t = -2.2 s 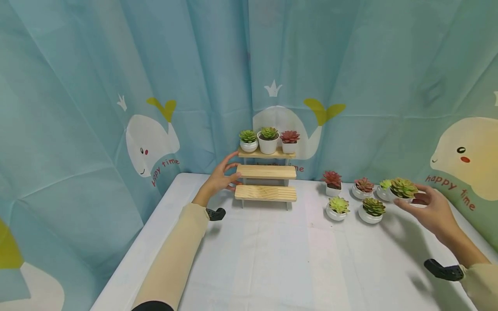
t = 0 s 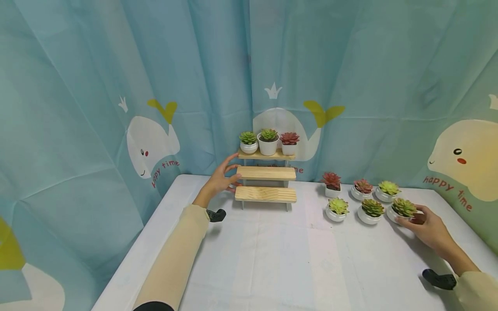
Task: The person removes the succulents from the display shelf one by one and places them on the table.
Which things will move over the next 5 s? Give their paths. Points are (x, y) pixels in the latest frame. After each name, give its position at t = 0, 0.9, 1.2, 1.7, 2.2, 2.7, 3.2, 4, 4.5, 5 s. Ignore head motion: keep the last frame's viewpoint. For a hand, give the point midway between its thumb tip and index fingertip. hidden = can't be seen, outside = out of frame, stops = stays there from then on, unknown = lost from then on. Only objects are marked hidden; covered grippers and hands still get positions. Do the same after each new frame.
right hand: (407, 213) (409, 205) (408, 196) (404, 177) (383, 163) (349, 149) (322, 143) (301, 143) (294, 144) (291, 143)

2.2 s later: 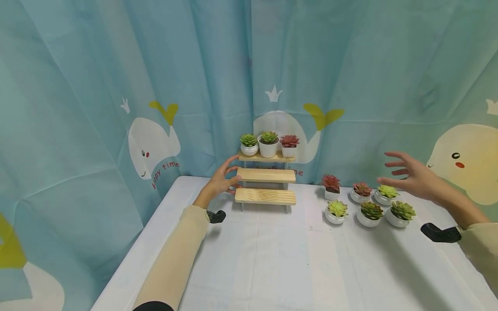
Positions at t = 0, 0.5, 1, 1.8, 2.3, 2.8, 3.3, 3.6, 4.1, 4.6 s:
right hand: (382, 166) (349, 152) (322, 146) (301, 145) (294, 146) stops

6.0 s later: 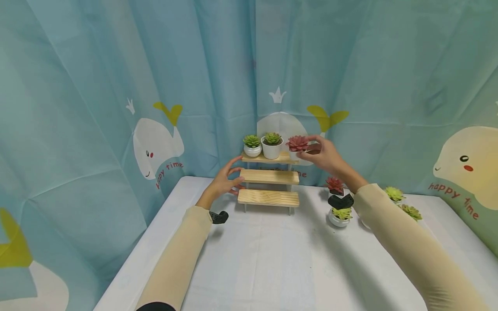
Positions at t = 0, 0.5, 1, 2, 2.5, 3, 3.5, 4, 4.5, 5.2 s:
red succulent in square white pot: (297, 148) (307, 158) (325, 174) (354, 208) (356, 223) (353, 237) (351, 242) stops
right hand: (300, 147) (312, 157) (329, 173) (358, 208) (359, 223) (356, 237) (356, 245) stops

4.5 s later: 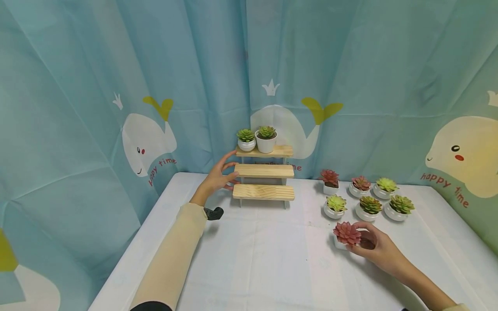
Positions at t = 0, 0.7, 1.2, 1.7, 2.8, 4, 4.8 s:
right hand: (350, 237) (349, 236) (349, 238) (350, 237) (363, 202) (341, 179) (311, 155)

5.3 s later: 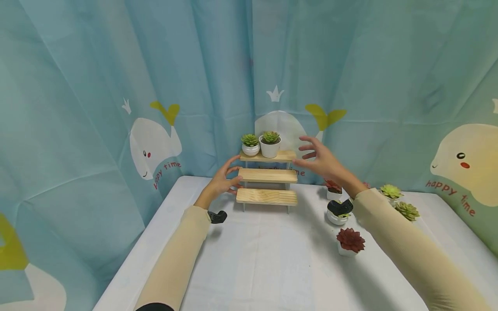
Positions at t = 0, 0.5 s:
right hand: (296, 149) (283, 141)

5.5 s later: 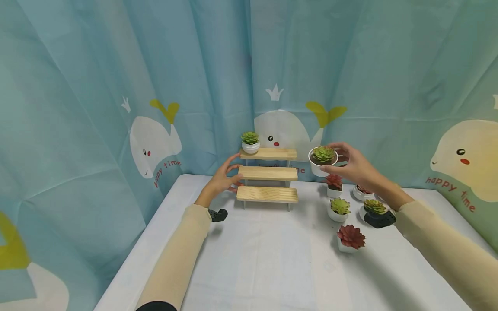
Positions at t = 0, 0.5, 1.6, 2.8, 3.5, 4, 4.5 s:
green succulent in wide white cup pot: (323, 161) (350, 173) (390, 216) (389, 238) stops
right hand: (325, 157) (353, 171) (392, 215) (392, 236) stops

